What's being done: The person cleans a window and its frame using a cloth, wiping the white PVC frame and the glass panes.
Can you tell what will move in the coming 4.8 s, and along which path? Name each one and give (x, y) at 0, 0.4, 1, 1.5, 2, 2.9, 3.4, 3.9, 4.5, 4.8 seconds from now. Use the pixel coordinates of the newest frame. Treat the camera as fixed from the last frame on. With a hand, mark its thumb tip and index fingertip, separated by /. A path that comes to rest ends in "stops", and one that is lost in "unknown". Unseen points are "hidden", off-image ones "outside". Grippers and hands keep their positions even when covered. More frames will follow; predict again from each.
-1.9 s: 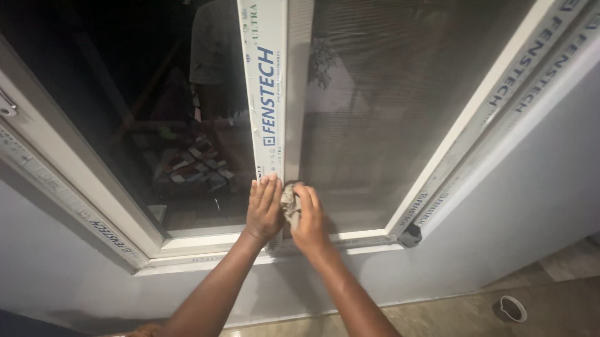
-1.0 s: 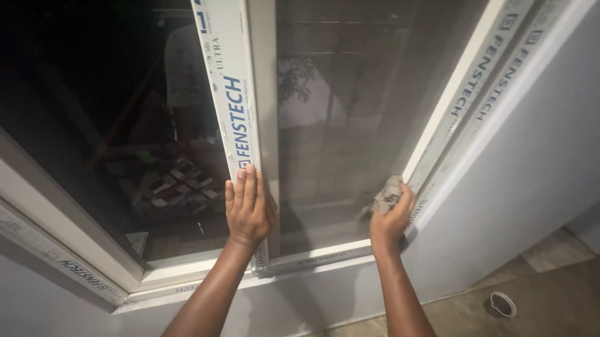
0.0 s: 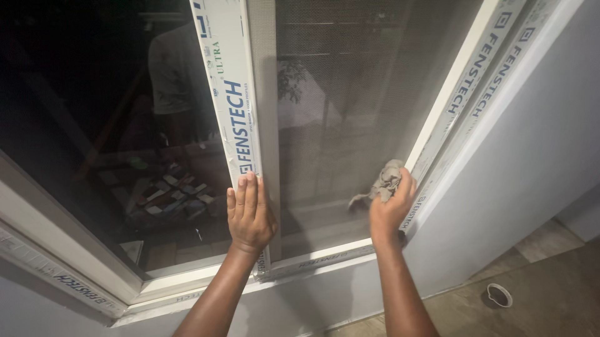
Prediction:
grey-beige cleaning cloth: (386, 181) (278, 206) (395, 168) (280, 193) (420, 168) (322, 187) (414, 154) (276, 173) (431, 139) (395, 142)
left hand: (261, 200)/(257, 178) (266, 206)/(263, 181) (259, 205)/(261, 179) (271, 208)/(260, 183) (263, 174)/(253, 146) (240, 131)/(234, 90) (242, 136)/(235, 91) (249, 136)/(243, 90) (259, 124)/(251, 93) (256, 128)/(253, 94)
right hand: (385, 185)/(397, 167) (285, 212)/(283, 189) (399, 173)/(409, 156) (292, 201)/(288, 176) (422, 176)/(430, 160) (333, 184)/(338, 160) (420, 163)/(429, 144) (291, 186)/(282, 161) (432, 152)/(445, 126) (401, 148)/(409, 125)

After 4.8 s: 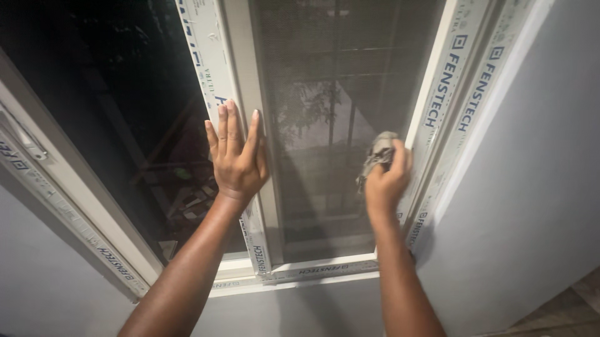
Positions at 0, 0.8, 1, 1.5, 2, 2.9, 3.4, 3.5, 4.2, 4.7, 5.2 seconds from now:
grey-beige cleaning cloth: (379, 154) (371, 155) (391, 147) (296, 151) (323, 162) (377, 118) (257, 130) (281, 134) (331, 109) (352, 104) (309, 98)
left hand: (257, 139)/(255, 113) (236, 140)/(229, 111) (238, 141)/(221, 113) (237, 142)/(221, 116) (241, 140)/(225, 116) (235, 142)/(224, 116) (242, 138)/(223, 116) (239, 140)/(225, 117) (228, 143)/(222, 116) (232, 145)/(225, 118) (235, 144)/(227, 118)
right hand: (384, 160)/(390, 139) (374, 157)/(388, 146) (389, 141)/(409, 133) (279, 151)/(284, 135) (355, 145)/(340, 138) (368, 132)/(382, 107) (250, 144)/(242, 117) (260, 142)/(243, 123) (330, 101)/(342, 83) (353, 112)/(344, 94) (289, 104)/(292, 91)

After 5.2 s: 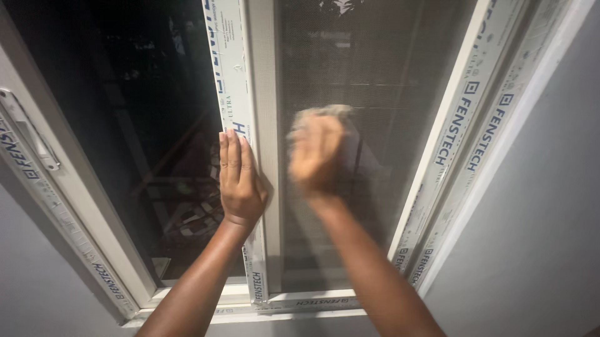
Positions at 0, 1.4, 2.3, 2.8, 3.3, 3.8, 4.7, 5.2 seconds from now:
grey-beige cleaning cloth: (323, 124) (339, 147) (364, 139) (266, 114) (396, 92) (272, 78) (345, 94) (362, 97)
left hand: (245, 164)/(239, 138) (253, 166)/(247, 137) (258, 163)/(251, 132) (253, 147)/(248, 124) (252, 79)/(234, 41) (241, 76)/(233, 45) (256, 83)/(236, 50) (257, 86)/(233, 52)
right hand: (303, 128)/(307, 115) (349, 154)/(339, 136) (372, 142)/(377, 132) (263, 139)/(262, 124) (390, 99)/(400, 92) (254, 101)/(256, 89) (357, 79)/(377, 60) (360, 103)/(376, 88)

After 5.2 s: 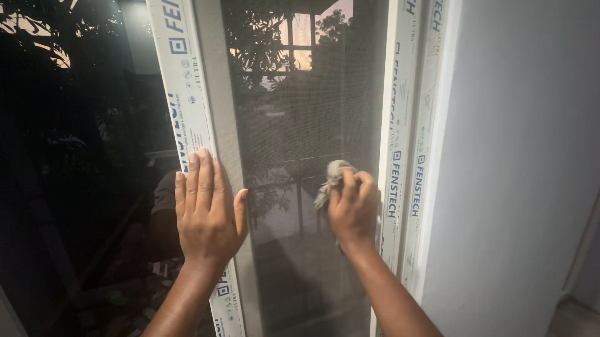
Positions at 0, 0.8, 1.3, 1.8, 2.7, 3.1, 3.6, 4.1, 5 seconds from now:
grey-beige cleaning cloth: (334, 180) (274, 178) (343, 166) (338, 250) (370, 228) (390, 185) (245, 229) (239, 172) outside
left hand: (240, 190)/(213, 162) (235, 189)/(217, 161) (222, 188)/(216, 160) (232, 187)/(226, 160) (232, 192)/(225, 165) (223, 200)/(223, 166) (219, 222)/(210, 194) (233, 260)/(227, 232) outside
right hand: (333, 184)/(346, 171) (257, 205)/(272, 180) (351, 163)/(351, 151) (342, 254)/(339, 241) (372, 230)/(375, 218) (397, 176)/(405, 160) (250, 245)/(240, 224) (241, 191)/(239, 168) outside

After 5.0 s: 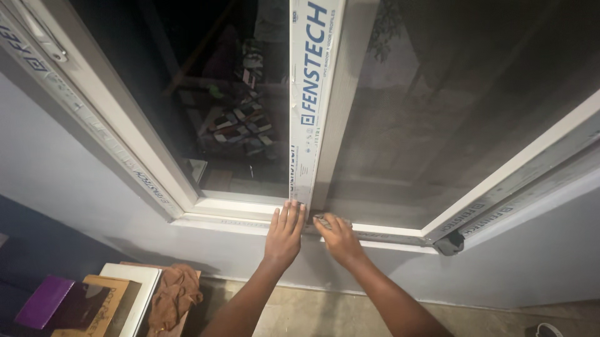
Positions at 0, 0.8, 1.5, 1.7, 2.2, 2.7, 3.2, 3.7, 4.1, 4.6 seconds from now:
grey-beige cleaning cloth: (326, 223) (359, 7) (336, 130) (327, 172) (311, 219) (328, 259) (364, 197) outside outside outside
left hand: (294, 230)/(301, 205) (350, 47)/(369, 0) (329, 151)/(335, 126) (312, 191)/(319, 174) (297, 244)/(304, 224) (320, 264)/(312, 235) (353, 197)/(359, 178) outside unknown
right hand: (329, 234)/(316, 220) (360, 61)/(366, 18) (335, 153)/(341, 138) (330, 189)/(326, 181) (314, 237)/(310, 227) (339, 256)/(327, 250) (355, 231)/(368, 201) outside outside outside

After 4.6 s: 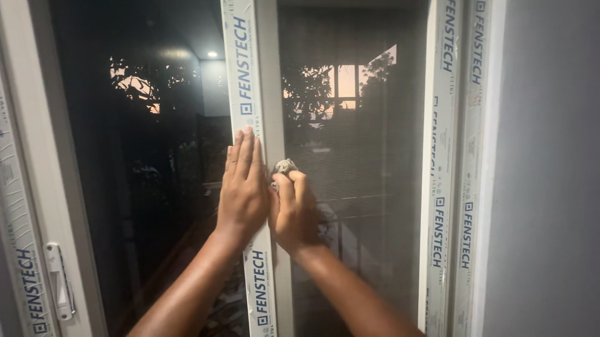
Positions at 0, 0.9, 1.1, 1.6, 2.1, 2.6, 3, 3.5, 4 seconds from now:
grey-beige cleaning cloth: (283, 174) (410, 166) (339, 171) (405, 162) (344, 155) (406, 127) (434, 117) (390, 139) (384, 125)
left hand: (263, 172)/(255, 138) (257, 170)/(255, 139) (258, 170)/(256, 138) (258, 176)/(258, 142) (260, 173)/(258, 138) (265, 172)/(259, 140) (269, 172)/(264, 141) (287, 125)/(280, 92) (271, 121)/(272, 93)
right hand: (273, 190)/(277, 177) (407, 173)/(417, 156) (340, 186)/(339, 168) (412, 149)/(419, 139) (336, 162)/(337, 151) (411, 115)/(418, 100) (435, 154)/(439, 109) (386, 153)/(396, 143) (385, 146)/(392, 122)

